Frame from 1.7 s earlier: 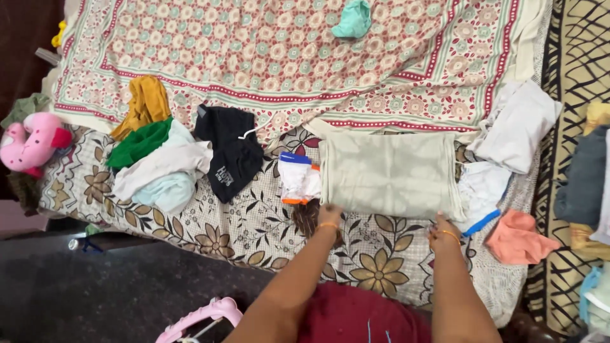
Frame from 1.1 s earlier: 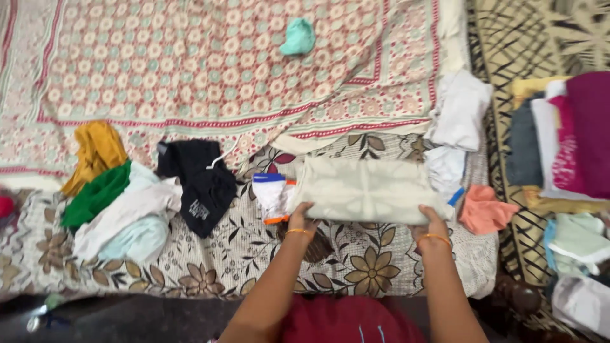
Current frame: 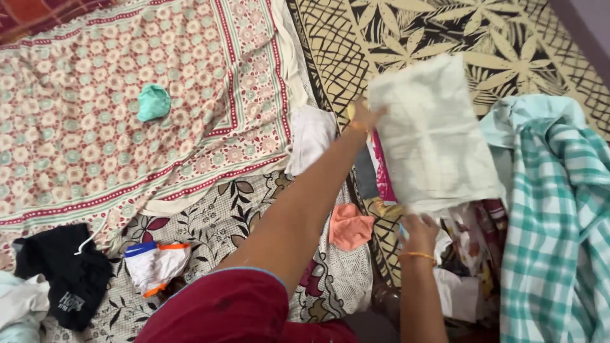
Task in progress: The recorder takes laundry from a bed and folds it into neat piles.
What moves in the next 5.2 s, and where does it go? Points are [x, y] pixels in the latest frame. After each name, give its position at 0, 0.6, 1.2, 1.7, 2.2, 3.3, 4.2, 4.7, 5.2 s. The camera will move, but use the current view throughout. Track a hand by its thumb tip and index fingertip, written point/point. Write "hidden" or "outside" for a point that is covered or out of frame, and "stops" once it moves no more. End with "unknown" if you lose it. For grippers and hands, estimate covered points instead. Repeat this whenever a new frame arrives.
pale green folded cloth: [434, 133] [420, 143] [411, 150] stops
white shorts with light blue trim: [308, 201] [308, 201] [308, 201] [300, 196] [291, 230] [418, 236] [419, 217] stops
peach shorts: [350, 227] [350, 227] [350, 227] [350, 227] [350, 227] [350, 227] [345, 205] [352, 211] [367, 232]
left hand: [388, 105]/[365, 95] [377, 224]/[379, 196] [256, 263]/[250, 258] [272, 240]/[273, 238] [286, 237]/[288, 227] [398, 225]/[398, 209] [332, 197]/[329, 188] [339, 208]/[342, 202] [352, 232]/[353, 216]
right hand: [413, 212]/[437, 208] [410, 162]/[429, 148] [315, 198]/[320, 199] [290, 220]/[294, 210] [324, 228]/[325, 220] [432, 247]/[440, 250] [369, 225]/[375, 217] [356, 221]/[358, 200] [377, 239]/[379, 229]

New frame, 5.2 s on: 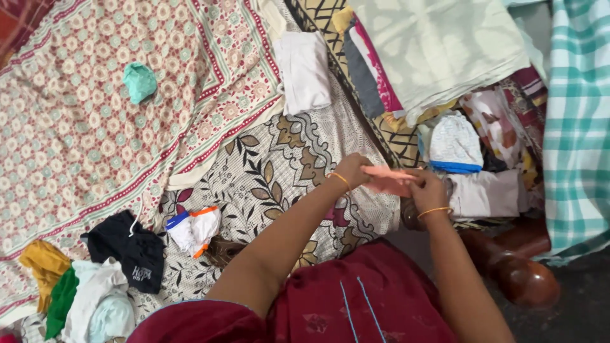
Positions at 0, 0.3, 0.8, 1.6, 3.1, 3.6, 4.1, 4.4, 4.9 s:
peach shorts: [389, 179] [445, 171] [469, 140] hidden [452, 136] stops
white shorts with dark blue trim: [180, 232] [180, 232] [180, 232] [180, 232] [319, 225] [483, 159] [469, 137] [444, 162] [444, 162]
left hand: [375, 179]/[375, 161] [438, 161]/[432, 145] [442, 161]/[435, 138] [252, 264]/[245, 261] [347, 206]/[347, 197] [460, 152]/[473, 126] [410, 183]/[413, 165] [312, 215]/[304, 204] [238, 254]/[234, 250]
right hand: [406, 181]/[408, 169] [464, 176]/[465, 176] [460, 154]/[482, 142] [264, 221]/[266, 215] [352, 208]/[360, 198] [490, 174]/[501, 168] [448, 147]/[470, 128] [425, 149]/[437, 132] [240, 216]/[248, 212]

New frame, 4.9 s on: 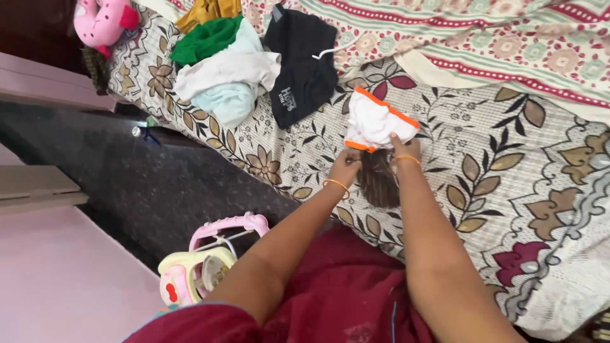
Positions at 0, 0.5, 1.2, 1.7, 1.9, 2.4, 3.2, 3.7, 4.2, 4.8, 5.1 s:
white shorts with orange trim: [381, 120] [443, 159] outside outside outside outside outside outside outside hidden hidden
patterned white shorts with orange trim: hidden hidden [588, 251] outside outside outside [588, 245] outside outside outside outside
left hand: [360, 162]/[358, 154] [434, 162]/[435, 154] [552, 243]/[559, 207] outside outside outside [560, 236]/[552, 230] outside outside [585, 273]/outside [421, 188]/[403, 167]
right hand: [394, 135]/[399, 138] [450, 195]/[457, 187] outside outside outside outside [567, 261]/[554, 251] outside outside outside [561, 244]/[589, 236]

